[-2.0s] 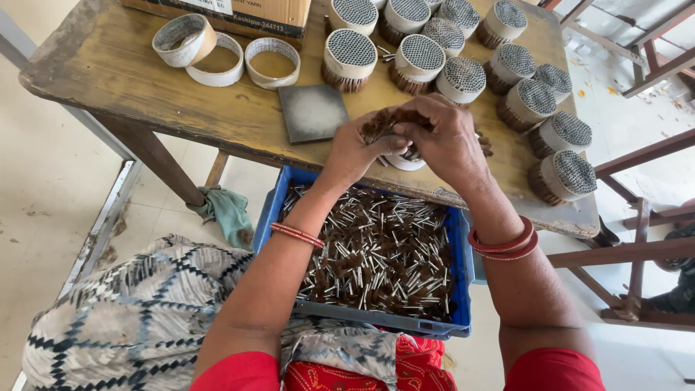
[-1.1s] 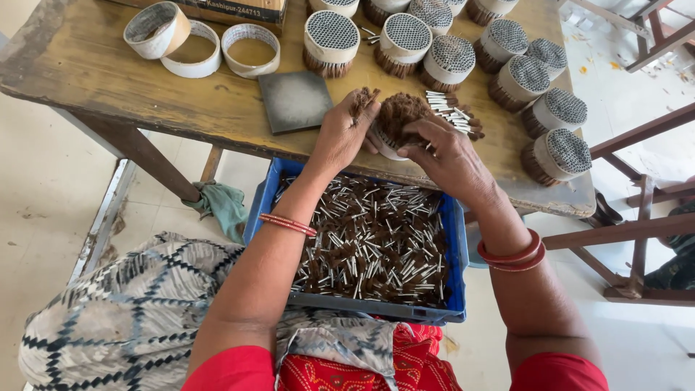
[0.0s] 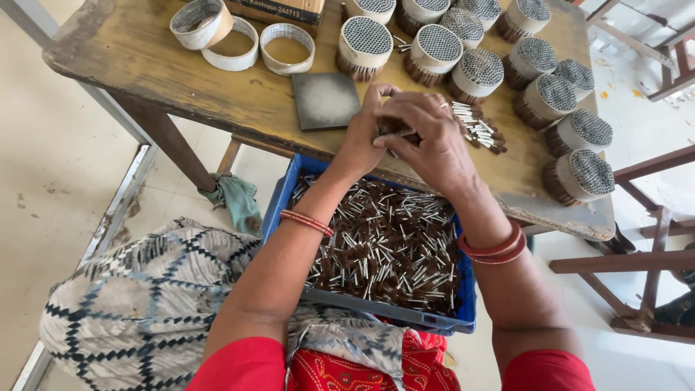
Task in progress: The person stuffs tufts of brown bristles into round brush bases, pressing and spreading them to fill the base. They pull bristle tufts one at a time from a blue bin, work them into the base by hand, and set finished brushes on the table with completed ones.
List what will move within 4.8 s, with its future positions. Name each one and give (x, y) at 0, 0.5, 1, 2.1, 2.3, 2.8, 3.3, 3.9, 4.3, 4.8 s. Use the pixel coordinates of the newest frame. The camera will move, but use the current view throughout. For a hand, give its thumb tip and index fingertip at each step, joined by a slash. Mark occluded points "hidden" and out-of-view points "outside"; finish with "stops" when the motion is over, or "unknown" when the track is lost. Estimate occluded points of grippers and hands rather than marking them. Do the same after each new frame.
handful of brown bristle tufts: (393, 126) (444, 157) (440, 149) hidden hidden hidden hidden hidden hidden hidden
bunch of metal-tipped bristle tufts: (480, 130) (480, 130) (480, 130) (480, 130) (480, 130) (494, 131) (493, 134) (429, 111) (417, 108) (421, 111)
left hand: (396, 121)/(392, 89) (433, 181)/(430, 81) (434, 170)/(434, 79) (446, 164)/(439, 68) (439, 170)/(436, 69) (447, 161)/(431, 72) (449, 149)/(428, 67) (430, 132)/(430, 97) (414, 109)/(415, 100) (389, 91)/(407, 63)
right hand: (378, 148)/(382, 112) (448, 151)/(442, 139) (450, 149)/(445, 138) (412, 174)/(434, 103) (428, 150)/(468, 77) (496, 154)/(489, 111) (499, 141)/(498, 134) (444, 119)/(440, 105) (436, 115)/(429, 97) (418, 113)/(419, 99)

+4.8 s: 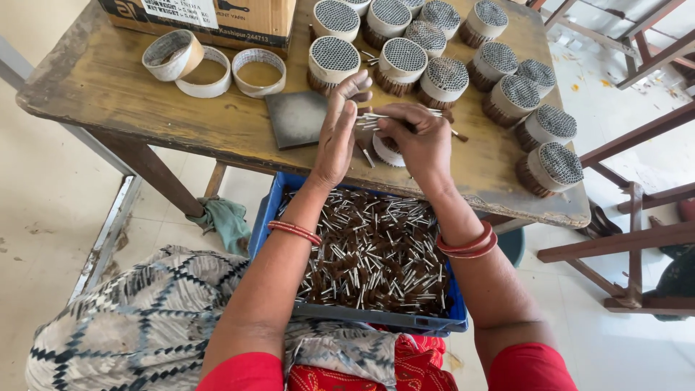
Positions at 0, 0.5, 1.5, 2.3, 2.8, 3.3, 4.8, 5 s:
white ring packed with brown bristle tufts: (391, 147) (400, 131) (412, 135) (406, 139) (408, 137) (401, 139) (395, 118) (395, 120)
bunch of metal-tipped bristle tufts: (378, 121) (440, 139) (418, 153) (421, 148) hidden hidden hidden hidden
single metal-tipped bristle tuft: (420, 174) (420, 174) (420, 174) (420, 174) (420, 174) (420, 174) (420, 174) (414, 157)
left hand: (348, 103)/(364, 74) (418, 167)/(384, 75) (415, 169)/(416, 82) (415, 177)/(404, 82) (420, 173)/(407, 84) (416, 168)/(399, 76) (411, 147)/(373, 70) (384, 95)/(357, 70)
right hand: (382, 121)/(381, 107) (449, 136)/(435, 128) (419, 165)/(405, 158) (430, 144)/(417, 137) (418, 151)/(410, 141) (380, 194)/(402, 110) (396, 136)/(418, 82) (390, 150)/(397, 148)

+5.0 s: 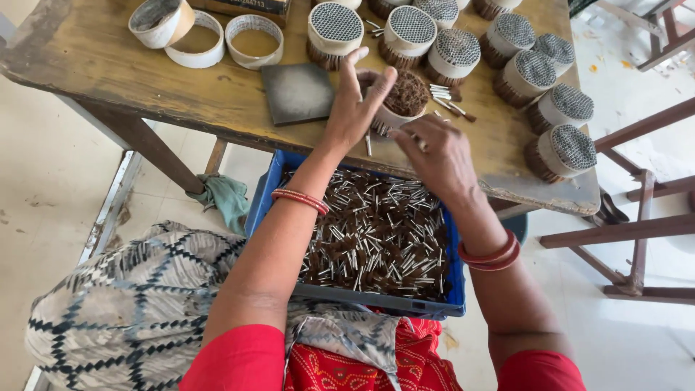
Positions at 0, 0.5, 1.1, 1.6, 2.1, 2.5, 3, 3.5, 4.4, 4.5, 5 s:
white ring packed with brown bristle tufts: (400, 103) (394, 106) (402, 105) (424, 116) (425, 106) (395, 100) (380, 105) (380, 108) (378, 104) (378, 104) (411, 109)
single metal-tipped bristle tuft: (419, 142) (441, 126) (508, 133) stops
left hand: (389, 76)/(361, 48) (405, 112)/(384, 68) (398, 137)/(384, 69) (442, 128)/(426, 85) (441, 101)/(431, 96) (394, 62)/(407, 69) (355, 67)/(381, 68) (353, 68)/(379, 70) (351, 67)/(377, 66) (351, 67)/(375, 67) (440, 130)/(439, 85)
right hand: (393, 136)/(401, 133) (424, 137)/(435, 120) (401, 147)/(416, 66) (449, 104)/(447, 74) (457, 95)/(454, 75) (455, 97)/(451, 78) (415, 126)/(419, 120) (405, 137)/(407, 141) (405, 127)/(411, 126) (449, 115)/(453, 119) (461, 139)/(466, 120)

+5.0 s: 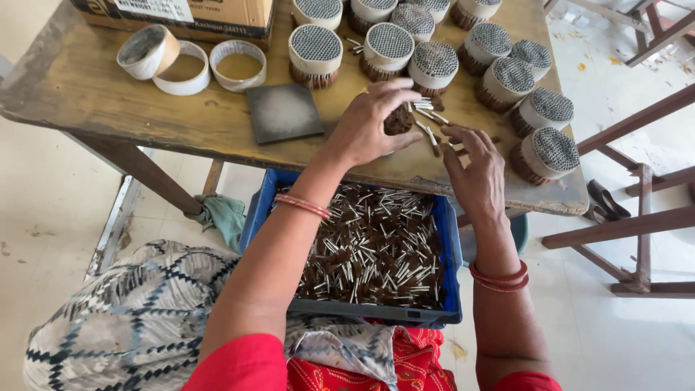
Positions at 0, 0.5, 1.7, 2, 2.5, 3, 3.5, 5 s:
white ring packed with brown bristle tufts: (393, 119) (388, 122) (376, 116) stops
small bunch of metal-tipped bristle tufts: (432, 137) (432, 137) (432, 137) (432, 137) (432, 137) (432, 137) (432, 137) (455, 144)
single metal-tipped bristle tuft: (491, 139) (491, 139) (479, 145) (476, 146) (468, 151) (460, 150) (441, 148) hidden
left hand: (423, 139)/(419, 96) (399, 152)/(388, 94) (394, 145)/(351, 63) (399, 142)/(360, 62) (400, 143)/(363, 64) stops
right hand: (444, 147)/(448, 128) (398, 156)/(391, 115) (456, 120)/(461, 89) (481, 149)/(487, 150) (459, 140)/(470, 144) (462, 154)/(470, 151) (461, 135)/(471, 139) (461, 149)/(466, 147)

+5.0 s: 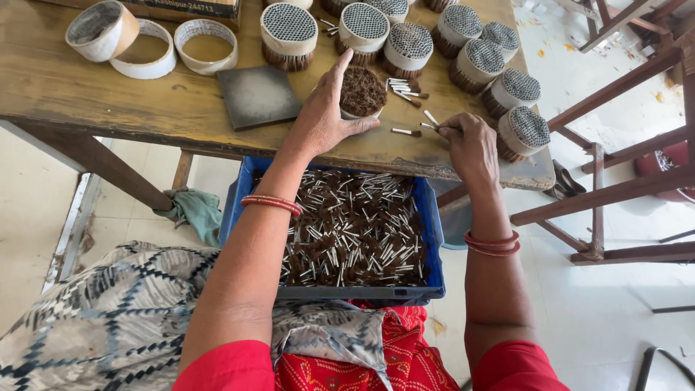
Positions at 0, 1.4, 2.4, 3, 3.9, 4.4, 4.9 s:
white ring packed with brown bristle tufts: (362, 95) (365, 101) (366, 111) (366, 111) (378, 108) stops
small bunch of metal-tipped bristle tufts: (437, 125) (394, 143) (407, 117) (369, 99) (385, 131) (387, 123) (383, 119)
left hand: (380, 126)/(348, 48) (383, 134)/(356, 51) (375, 113)/(355, 52) (358, 100)/(357, 91) (384, 148)/(390, 79) (388, 153)/(385, 64) (391, 147)/(377, 54)
right hand: (443, 130)/(447, 128) (427, 115)/(430, 110) (414, 122)/(412, 120) (374, 104)/(375, 87) (392, 133)/(382, 125) (393, 123)/(387, 114) (389, 117)/(382, 110)

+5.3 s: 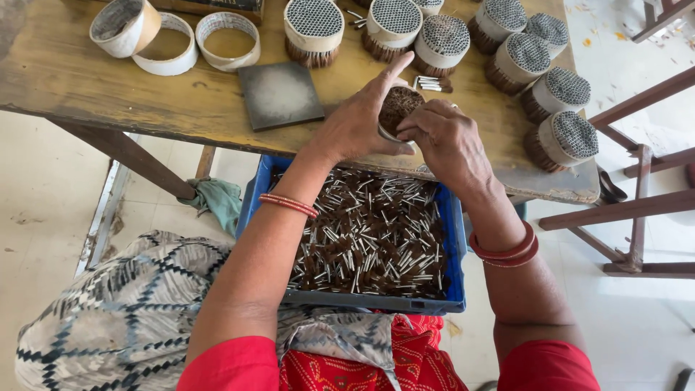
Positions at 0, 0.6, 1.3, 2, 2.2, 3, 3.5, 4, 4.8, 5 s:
white ring packed with brown bristle tufts: (400, 114) (388, 114) (391, 111) (386, 91) (386, 91) (386, 103) (390, 99) (388, 97) (388, 103) (389, 102)
few metal-tipped bristle tufts: (433, 84) (433, 84) (433, 84) (423, 78) (426, 80) (425, 110) (423, 104) (434, 106) (399, 117) hidden
left hand: (410, 155)/(408, 51) (405, 151)/(386, 40) (411, 142)/(388, 43) (407, 112)/(357, 31) (406, 124)/(362, 29) (390, 87)/(361, 34) (403, 140)/(382, 41) (403, 137)/(381, 40) (404, 145)/(392, 50) (406, 146)/(394, 46)
right hand: (407, 132)/(403, 126) (370, 166)/(389, 81) (380, 151)/(394, 71) (415, 91)/(423, 87) (412, 103)/(419, 99) (431, 118)/(433, 111) (425, 117)/(428, 111) (430, 116)/(430, 105) (398, 120)/(396, 113) (399, 115)/(394, 114)

